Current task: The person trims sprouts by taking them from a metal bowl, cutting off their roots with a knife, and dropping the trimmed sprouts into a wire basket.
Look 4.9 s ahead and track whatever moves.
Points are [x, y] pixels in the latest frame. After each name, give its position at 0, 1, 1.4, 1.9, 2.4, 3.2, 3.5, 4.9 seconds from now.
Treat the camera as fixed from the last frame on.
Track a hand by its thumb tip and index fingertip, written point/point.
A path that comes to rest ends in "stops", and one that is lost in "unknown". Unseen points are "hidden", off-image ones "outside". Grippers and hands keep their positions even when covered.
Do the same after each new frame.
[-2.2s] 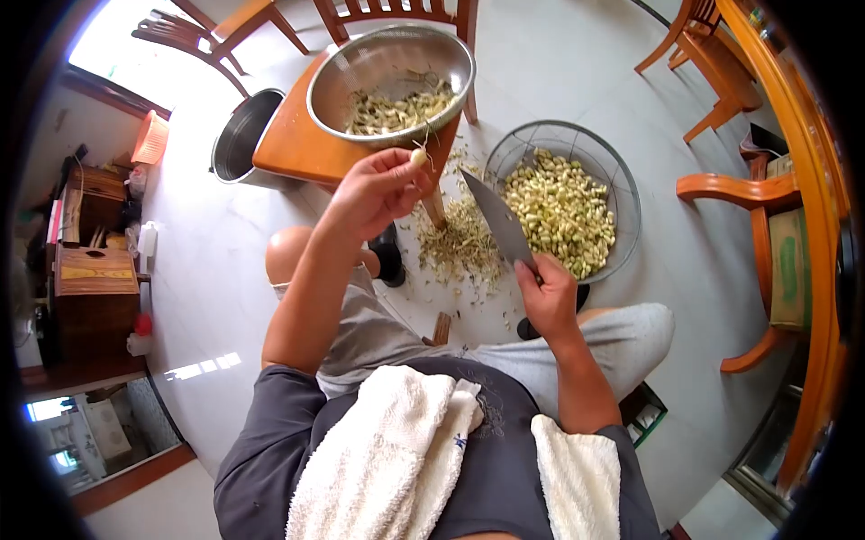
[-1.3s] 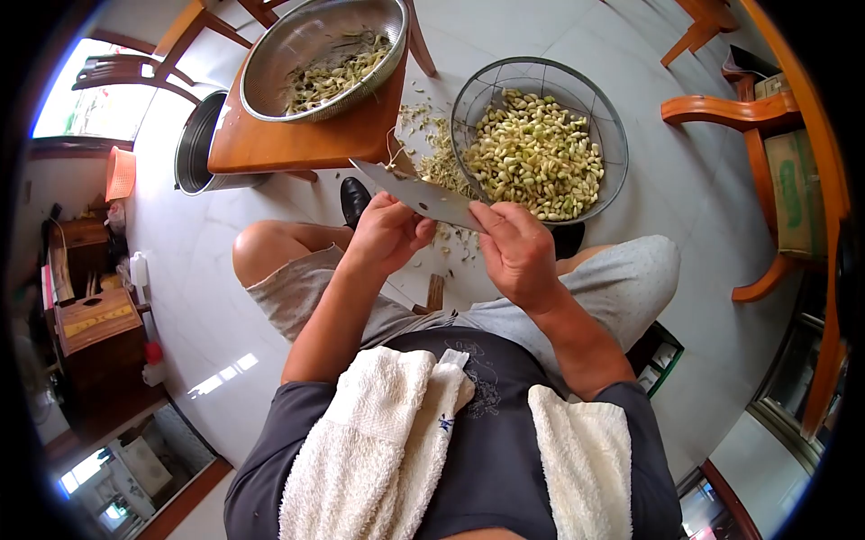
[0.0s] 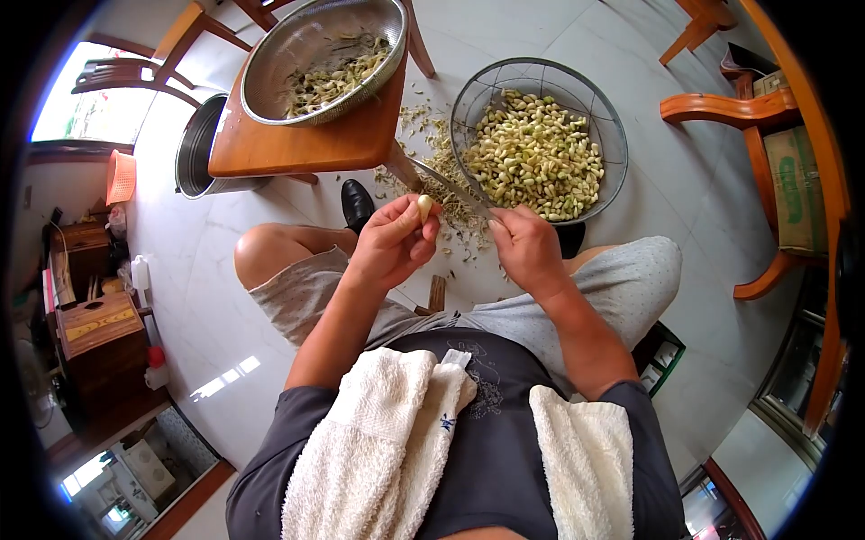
steel cleaver knife: [459, 193] [463, 186] [455, 194] [489, 183] [461, 174] [473, 225] [470, 219] [430, 202]
pale sprout bulb: [424, 207] [407, 178] [412, 180] [429, 160] [480, 200] hidden hidden hidden
left hand: [413, 203]/[432, 206] [409, 187]/[402, 173] [413, 187]/[409, 173] [428, 158]/[429, 153] [480, 201]/[477, 194] [548, 115]/[543, 100] [417, 1]/[412, 9] [410, 189]/[410, 179]
right hand: [494, 226]/[491, 215] [493, 227]/[490, 217] [487, 233]/[485, 223] [504, 220]/[510, 222] [489, 213]/[494, 208] [492, 243]/[496, 240] [490, 240]/[500, 240] [488, 228]/[479, 207]

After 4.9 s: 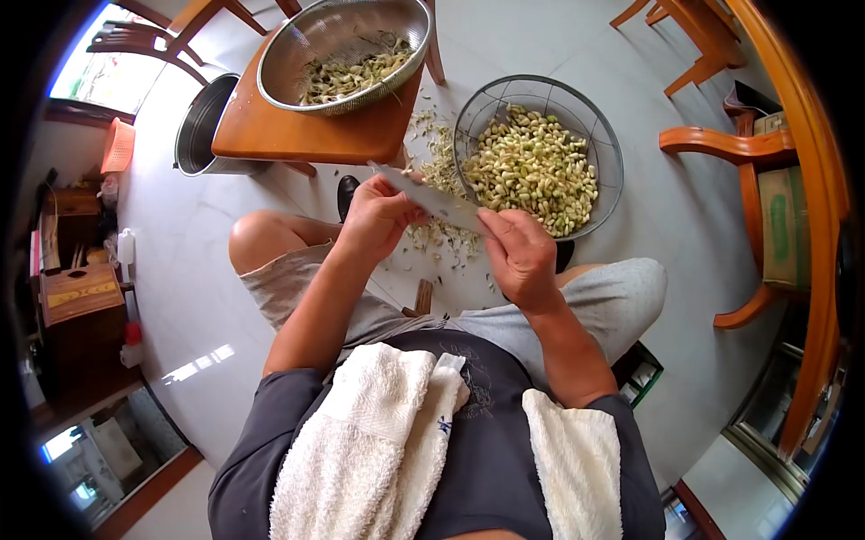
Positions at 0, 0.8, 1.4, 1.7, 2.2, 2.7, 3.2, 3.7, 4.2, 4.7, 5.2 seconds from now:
steel cleaver knife: [438, 204] [460, 201] [465, 188] [468, 188] [453, 197] [459, 214] [479, 190] [545, 171] [594, 157] [580, 161] [549, 160]
pale sprout bulb: [409, 174] [419, 206] [412, 203] [411, 188] [413, 183] [410, 178] [415, 182] [480, 148] hidden hidden hidden
left hand: [419, 190]/[419, 179] [412, 210]/[415, 202] [403, 195]/[414, 182] [404, 187]/[412, 176] [407, 185]/[400, 181] [400, 178]/[402, 173] [415, 182]/[420, 178] [473, 150]/[476, 149] [539, 102]/[534, 98] [398, 44]/[383, 46] [363, 29]/[360, 30]
right hand: [491, 235]/[486, 214] [492, 230]/[488, 218] [489, 227]/[487, 214] [491, 229]/[491, 215] [483, 233]/[481, 218] [489, 244]/[493, 243] [498, 227]/[503, 224] [549, 220]/[551, 217] [585, 207]/[583, 210] [575, 205]/[575, 211] [549, 212]/[549, 207]

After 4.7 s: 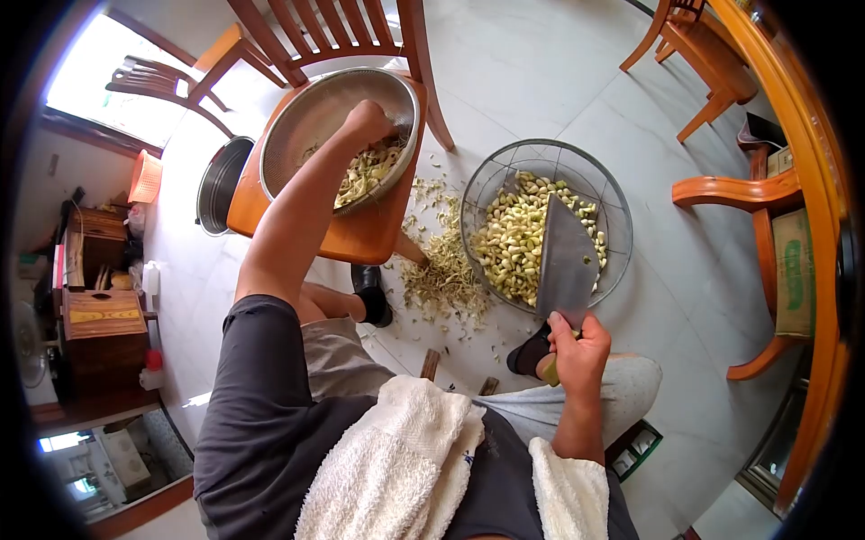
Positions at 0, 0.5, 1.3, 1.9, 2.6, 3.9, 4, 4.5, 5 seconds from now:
steel cleaver knife: [566, 267] [533, 270] [443, 310] [426, 323] [465, 297] [458, 322] [468, 313] [471, 318] [449, 333]
pale sprout bulb: hidden [341, 147] [415, 297] [409, 298] [402, 299] [430, 254] [438, 250] hidden hidden
left hand: [395, 130]/[381, 132] [340, 146]/[339, 147] [409, 302]/[417, 303] [419, 312]/[424, 316] [392, 291]/[395, 282] [423, 256]/[424, 252] [432, 253]/[433, 248] [519, 237]/[521, 216] [382, 171]/[383, 147]
right hand: [556, 315]/[557, 320] [530, 323]/[532, 316] [474, 348]/[472, 334] [479, 351]/[471, 333] [484, 338]/[487, 327] [483, 350]/[490, 348] [488, 343]/[495, 341] [490, 346]/[495, 342] [470, 357]/[477, 352]

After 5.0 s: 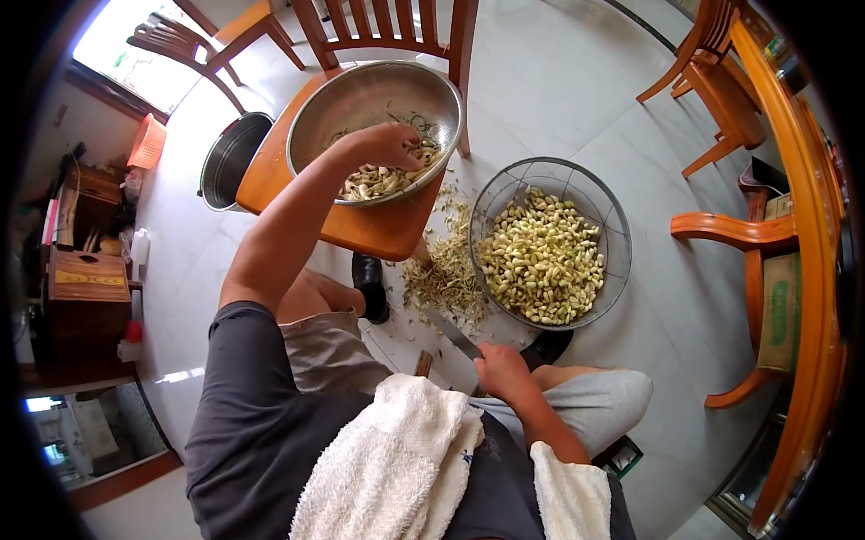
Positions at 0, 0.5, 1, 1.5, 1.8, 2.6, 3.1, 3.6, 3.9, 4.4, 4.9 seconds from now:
steel cleaver knife: [457, 336] [457, 337] [455, 340] [473, 315] [505, 288] [507, 291] [485, 303] [454, 321] [451, 322] [452, 321] [478, 307]
pale sprout bulb: hidden hidden hidden [361, 149] [399, 231] [426, 267] [440, 287] [429, 285] [430, 289] [431, 297] [432, 305]
left hand: [415, 167]/[417, 144] [388, 115]/[388, 112] [372, 119]/[378, 111] [337, 143]/[356, 140] [382, 229]/[400, 223] [431, 273]/[435, 259] [446, 293]/[446, 276] [442, 301]/[437, 288] [439, 305]/[430, 293] [438, 306]/[431, 298] [428, 310]/[426, 300]
right hand: [476, 362]/[482, 357] [477, 362]/[481, 355] [477, 365]/[480, 358] [493, 344]/[499, 343] [512, 334]/[513, 324] [513, 337]/[515, 326] [504, 347]/[503, 333] [498, 355]/[494, 341] [494, 354]/[492, 339] [494, 354]/[492, 339] [502, 344]/[501, 335]

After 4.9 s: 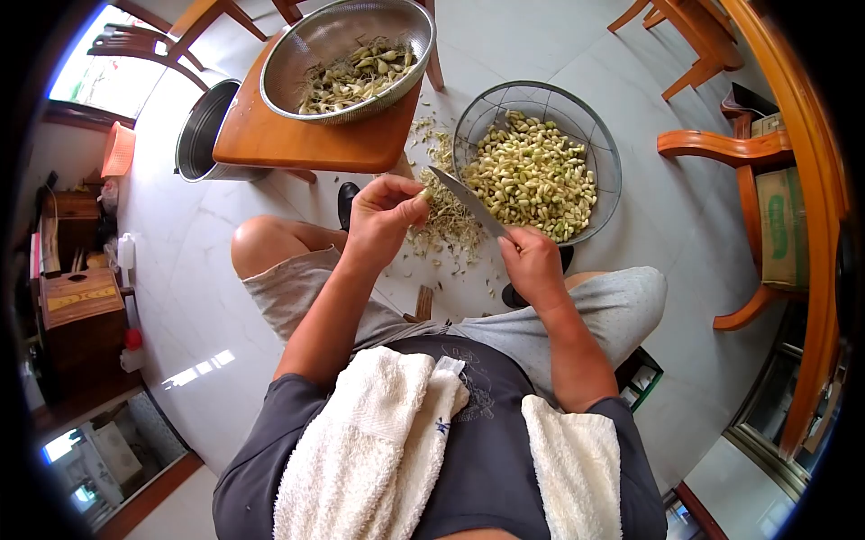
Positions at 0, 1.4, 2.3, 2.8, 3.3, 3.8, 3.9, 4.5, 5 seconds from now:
steel cleaver knife: [473, 204] [505, 184] [528, 170] [523, 173] [451, 186] [437, 214] [438, 214] [472, 206] [461, 198]
pale sprout bulb: hidden hidden hidden [348, 33] [416, 170] [419, 185] [419, 189] [423, 207] [409, 199]
left hand: [420, 200]/[417, 190] [474, 201]/[484, 206] [371, 63]/[367, 55] [346, 39]/[347, 33] [406, 172]/[414, 170] [425, 207]/[432, 188] [425, 208]/[432, 190] [413, 209]/[421, 207] [399, 194]/[407, 187]
right hand: [505, 239]/[502, 231] [515, 219]/[509, 223] [533, 211]/[526, 214] [528, 215]/[522, 219] [502, 231]/[499, 210] [498, 247]/[491, 222] [498, 248]/[492, 222] [490, 239]/[485, 221] [488, 239]/[489, 234]

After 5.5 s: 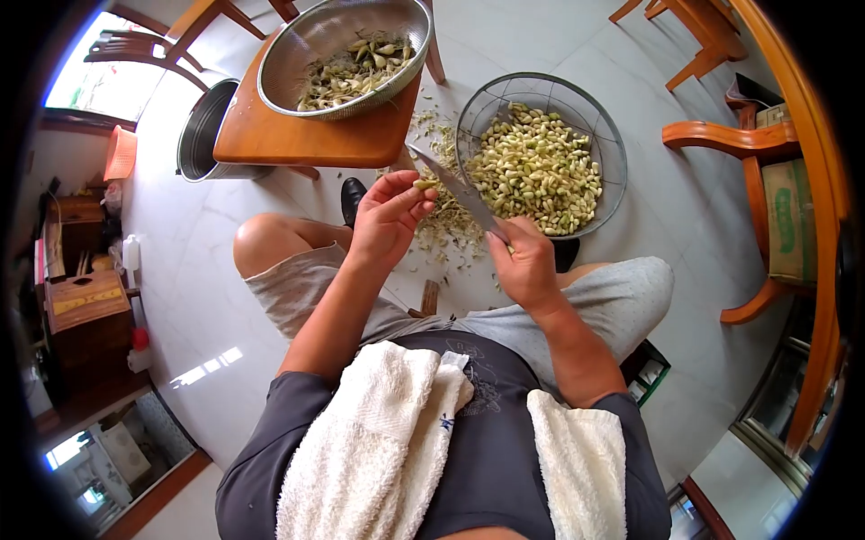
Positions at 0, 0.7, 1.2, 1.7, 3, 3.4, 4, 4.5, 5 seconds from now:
steel cleaver knife: [465, 197] [453, 203] [465, 217] [583, 158] [519, 164] [457, 190] [470, 218] [463, 195] [459, 198]
pale green sprout bulb: hidden hidden hidden hidden [338, 75] [400, 176] [403, 205] [411, 186] [427, 185]
left hand: [413, 187]/[415, 176] [412, 188]/[409, 184] [397, 184]/[400, 180] [517, 144]/[509, 125] [319, 78]/[345, 64] [397, 181]/[403, 181] [402, 209]/[407, 207] [403, 187]/[409, 176] [412, 191]/[420, 185]
right hand: [495, 236]/[489, 219] [486, 240]/[479, 227] [496, 249]/[497, 247] [568, 199]/[567, 211] [521, 216]/[518, 211] [492, 231]/[488, 216] [502, 247]/[502, 246] [487, 238]/[487, 227] [488, 238]/[484, 225]

